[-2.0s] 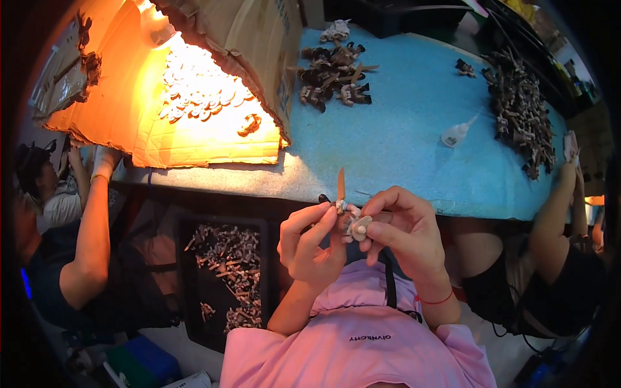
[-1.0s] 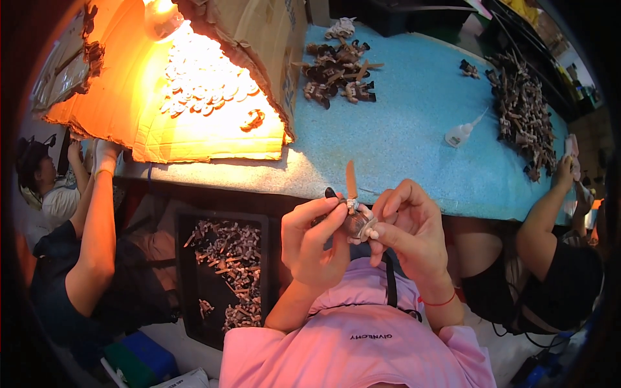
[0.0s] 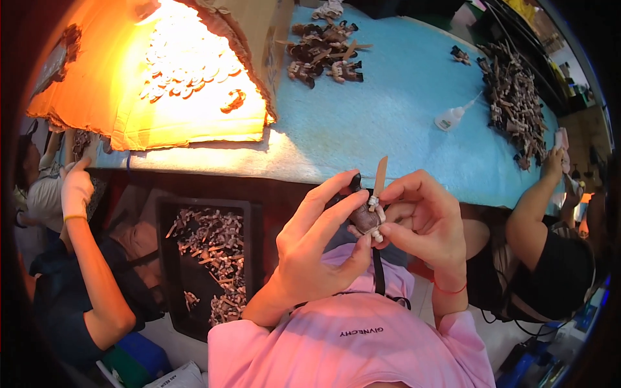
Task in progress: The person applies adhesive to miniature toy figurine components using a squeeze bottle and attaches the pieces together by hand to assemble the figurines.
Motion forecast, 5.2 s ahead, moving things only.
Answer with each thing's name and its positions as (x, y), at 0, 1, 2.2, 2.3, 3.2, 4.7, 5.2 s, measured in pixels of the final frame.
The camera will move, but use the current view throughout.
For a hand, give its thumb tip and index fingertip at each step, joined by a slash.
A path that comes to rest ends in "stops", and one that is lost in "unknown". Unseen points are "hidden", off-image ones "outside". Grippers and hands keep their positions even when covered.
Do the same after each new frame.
toy figurine with tan sword: (366, 215) (375, 215) (376, 209) (377, 209) (385, 225) (403, 242) (402, 246)
left hand: (357, 235)/(362, 193) (362, 237)/(378, 197) (341, 208)/(387, 198) (340, 208)/(389, 200) (333, 211)/(389, 214) (384, 250)/(383, 233) (378, 250)/(381, 234)
right hand: (384, 227)/(383, 196) (389, 235)/(389, 174) (382, 220)/(411, 166) (383, 220)/(412, 168) (388, 235)/(417, 196) (391, 261)/(417, 231) (390, 261)/(415, 234)

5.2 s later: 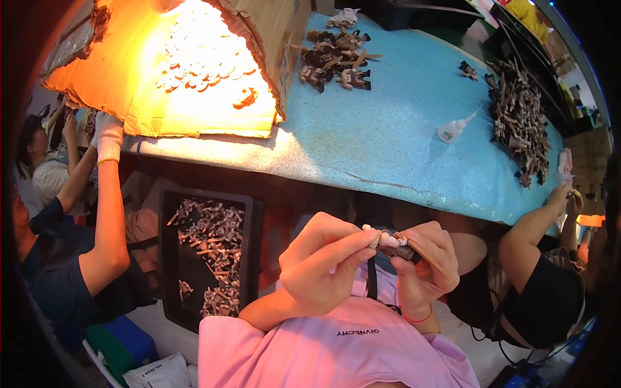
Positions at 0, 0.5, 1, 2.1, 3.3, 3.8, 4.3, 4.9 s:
toy figurine with tan sword: (393, 244) (394, 246) (404, 232) (380, 233) (375, 236) (371, 244) (368, 245) (368, 252)
left hand: (370, 248)/(373, 230) (371, 259)/(378, 238) (381, 252)/(385, 221) (378, 253)/(384, 216) (369, 252)/(384, 218) (363, 262)/(374, 227) (361, 266)/(366, 226) (354, 268)/(367, 233)
right hand: (381, 260)/(406, 234) (379, 262)/(406, 238) (396, 247)/(419, 221) (382, 257)/(406, 178) (381, 254)/(392, 202) (375, 266)/(386, 211) (373, 271)/(385, 212) (381, 270)/(379, 216)

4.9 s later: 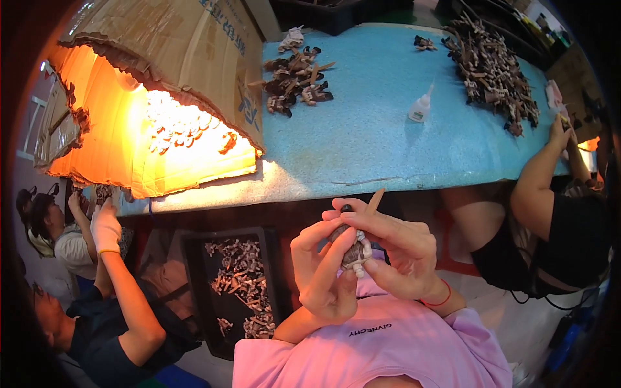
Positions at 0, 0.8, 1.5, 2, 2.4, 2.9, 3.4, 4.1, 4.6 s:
toy figurine with tan sword: (352, 247) (355, 244) (341, 240) (356, 239) (356, 240) (362, 231) (354, 244) (357, 229) (332, 213)
left hand: (348, 265)/(348, 231) (356, 265)/(352, 228) (326, 256)/(342, 219) (311, 249)/(359, 223) (318, 235)/(364, 227) (324, 222)/(368, 221) (353, 265)/(358, 225) (370, 248)/(336, 210) (320, 231)/(335, 210)
right hand: (371, 261)/(348, 213) (372, 258)/(350, 205) (368, 258)/(361, 199) (372, 249)/(381, 213) (367, 256)/(399, 203) (371, 245)/(398, 185) (386, 243)/(381, 208) (374, 222)/(353, 223) (377, 218)/(359, 233)

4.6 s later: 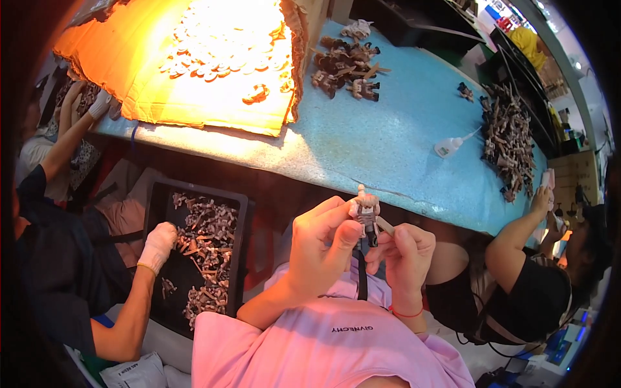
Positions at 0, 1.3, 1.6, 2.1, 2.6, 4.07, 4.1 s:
toy figurine with tan sword: (367, 211) (349, 54) (346, 56) hidden hidden hidden hidden
toy figurine with tan sword: (466, 92) (466, 92) (466, 92) (466, 92) (463, 92) (369, 206) (368, 205)
left hand: (363, 227)/(367, 209) (345, 239)/(358, 223) (352, 238)/(363, 222) (359, 243)/(373, 229) (367, 241)/(376, 228) (362, 214)/(375, 201) (362, 215)/(374, 202)
right hand: (398, 230)/(375, 239) (360, 41)/(356, 53) (383, 75)/(383, 72) (485, 131)/(478, 123) (459, 101)/(457, 81) (468, 162)/(470, 153) (463, 156)/(467, 148)

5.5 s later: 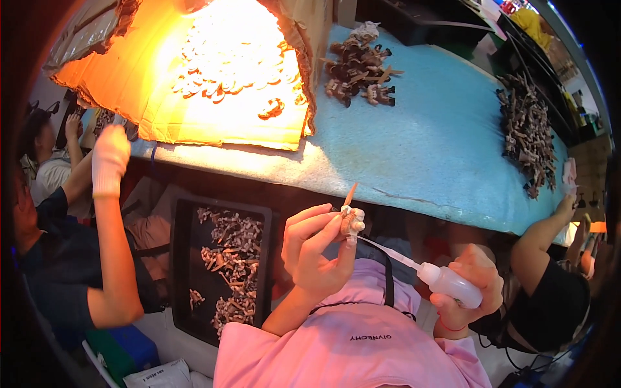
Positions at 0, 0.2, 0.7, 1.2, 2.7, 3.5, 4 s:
toy figurine with tan sword: (350, 222) (350, 223) (350, 226) (351, 227) (350, 242) stops
left hand: (348, 224)/(338, 221) (346, 225)/(338, 221) (348, 227)/(340, 222) (350, 228)/(341, 223) (359, 245)/(344, 232) (364, 239)/(343, 235) (364, 241)/(344, 235)
right hand: (414, 300)/(454, 270) (410, 299)/(451, 269) (408, 302)/(446, 272) (406, 301)/(446, 274) (414, 314)/(454, 280) stops

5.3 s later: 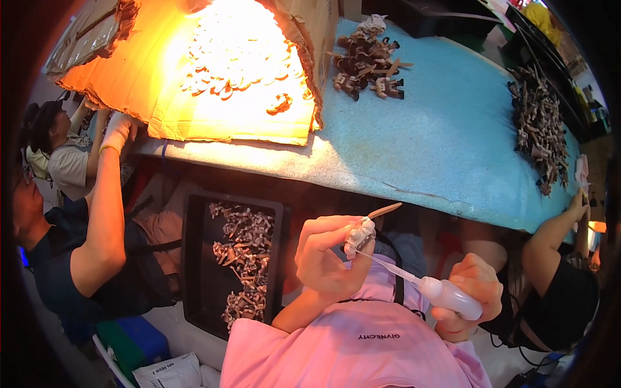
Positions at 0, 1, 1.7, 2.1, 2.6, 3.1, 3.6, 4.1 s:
toy figurine with tan sword: (359, 237) (357, 238) (356, 238) (357, 237) (355, 235) (352, 224) (326, 220) (314, 228)
white glue squeeze bottle: (450, 298) (450, 299) (448, 297) (448, 295) (445, 290) (488, 237) (447, 115) (434, 105)
left hand: (370, 239)/(350, 230) (367, 239)/(349, 232) (366, 242)/(347, 231) (366, 242)/(347, 229) (365, 241)/(343, 228) (362, 235)/(344, 225) (330, 232)/(323, 224) (320, 240)/(310, 233)
right hand: (413, 318)/(451, 283) (412, 317)/(452, 285) (416, 321)/(450, 283) (416, 319)/(450, 282) (413, 314)/(448, 278) (499, 257)/(479, 215) (438, 122)/(443, 113) (452, 130)/(457, 111)

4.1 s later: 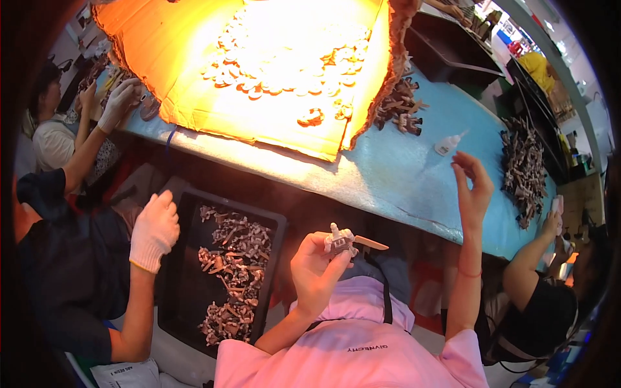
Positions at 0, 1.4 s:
toy figurine with tan sword: (341, 241) (298, 255)
left hand: (345, 252)/(336, 245) (303, 268)/(293, 255)
right hand: (459, 167)/(466, 152) (312, 79)/(317, 83)

